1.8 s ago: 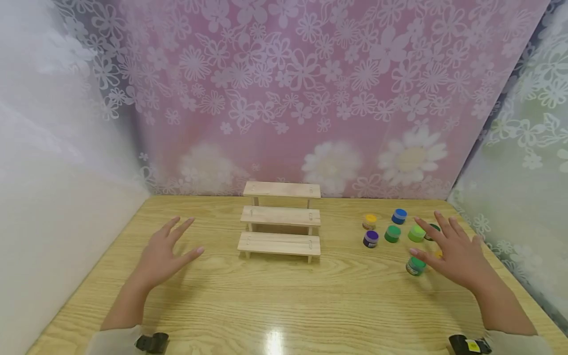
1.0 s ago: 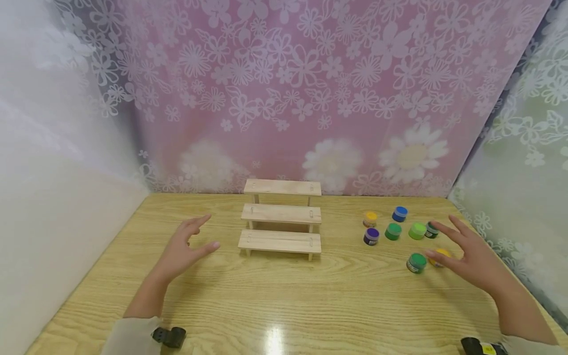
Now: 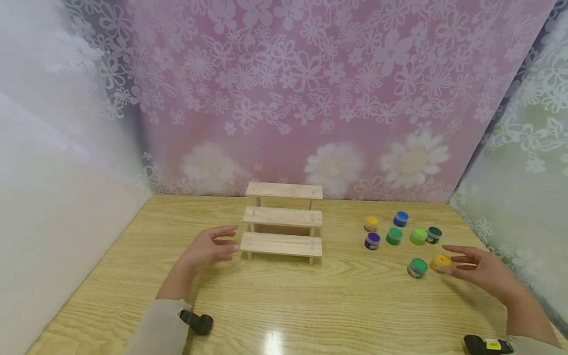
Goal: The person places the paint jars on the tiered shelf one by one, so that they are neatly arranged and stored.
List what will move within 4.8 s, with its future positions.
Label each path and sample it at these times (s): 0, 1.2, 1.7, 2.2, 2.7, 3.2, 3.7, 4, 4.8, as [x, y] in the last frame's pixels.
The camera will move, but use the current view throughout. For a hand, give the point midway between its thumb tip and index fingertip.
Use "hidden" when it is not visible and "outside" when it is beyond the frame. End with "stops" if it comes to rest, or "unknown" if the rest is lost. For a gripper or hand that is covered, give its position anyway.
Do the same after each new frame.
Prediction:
yellow paint jar: [440, 262] [438, 253] [424, 237] [404, 229] [384, 222] [360, 219] [340, 212] [326, 207] [303, 193]
right hand: [447, 256] [441, 249] [427, 234] [409, 227] [388, 221] [364, 217] [344, 211] [331, 207] [305, 194]

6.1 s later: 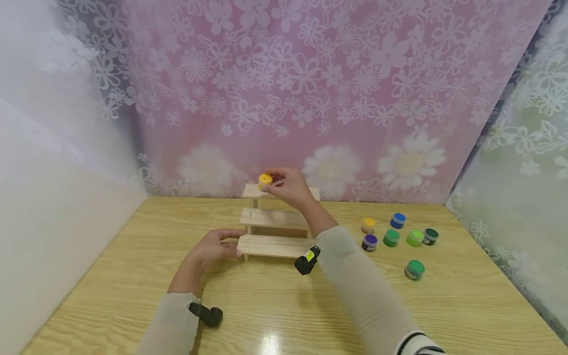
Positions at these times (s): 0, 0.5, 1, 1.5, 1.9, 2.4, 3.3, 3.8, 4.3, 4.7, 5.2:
right hand: [270, 180] [265, 181] [264, 183] [263, 181] [269, 182] [270, 185] [289, 192] [306, 203] [330, 214] [353, 220] [374, 222]

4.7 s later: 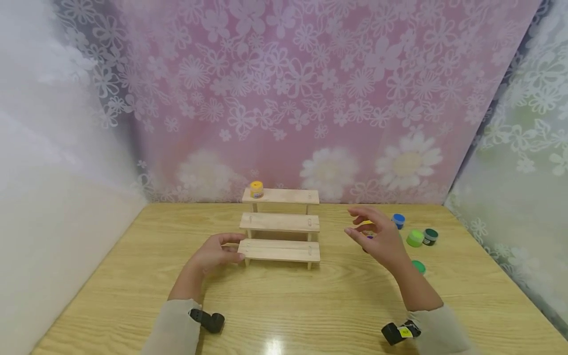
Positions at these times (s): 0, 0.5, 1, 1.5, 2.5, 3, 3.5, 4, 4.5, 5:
green paint jar with label: [418, 267] [418, 267] [418, 267] [418, 267] [418, 267] [418, 267] [415, 268] [407, 263] [392, 252] [372, 243]
right hand: [353, 221] [374, 223] [390, 231] [403, 237] [425, 250] [425, 259] [419, 263] [411, 257] [397, 248] [378, 240]

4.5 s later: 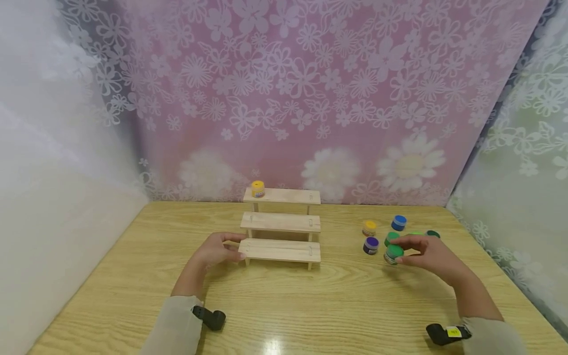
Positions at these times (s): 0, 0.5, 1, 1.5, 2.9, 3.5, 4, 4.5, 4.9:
green paint jar with label: [393, 254] [374, 245] [359, 237] [341, 229] [303, 195] [291, 188] [286, 188] stops
right hand: [398, 250] [379, 241] [365, 234] [348, 226] [305, 193] [293, 185] [289, 185] stops

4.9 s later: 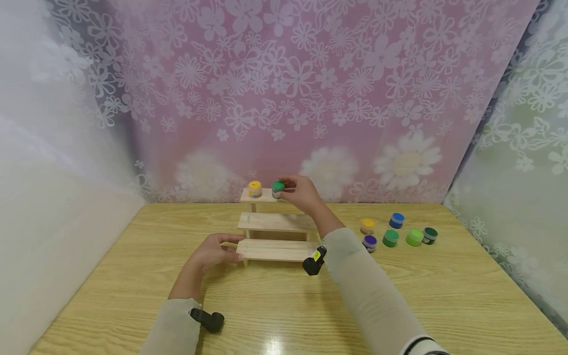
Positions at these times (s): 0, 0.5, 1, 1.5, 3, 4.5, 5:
right hand: [283, 186] [288, 183] [296, 185] [307, 192] [362, 214] [396, 229] [394, 232]

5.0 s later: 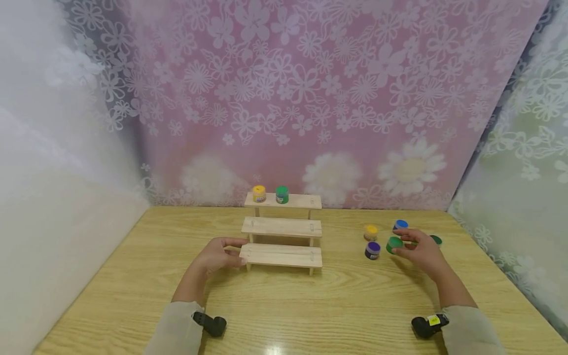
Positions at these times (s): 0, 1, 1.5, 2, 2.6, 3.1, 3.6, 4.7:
green paint jar: [394, 246] [392, 246] [387, 235] [377, 227] [360, 218] [345, 209] [333, 202] [312, 195]
right hand: [397, 239] [394, 243] [391, 232] [380, 223] [363, 215] [350, 208] [337, 200] [315, 192]

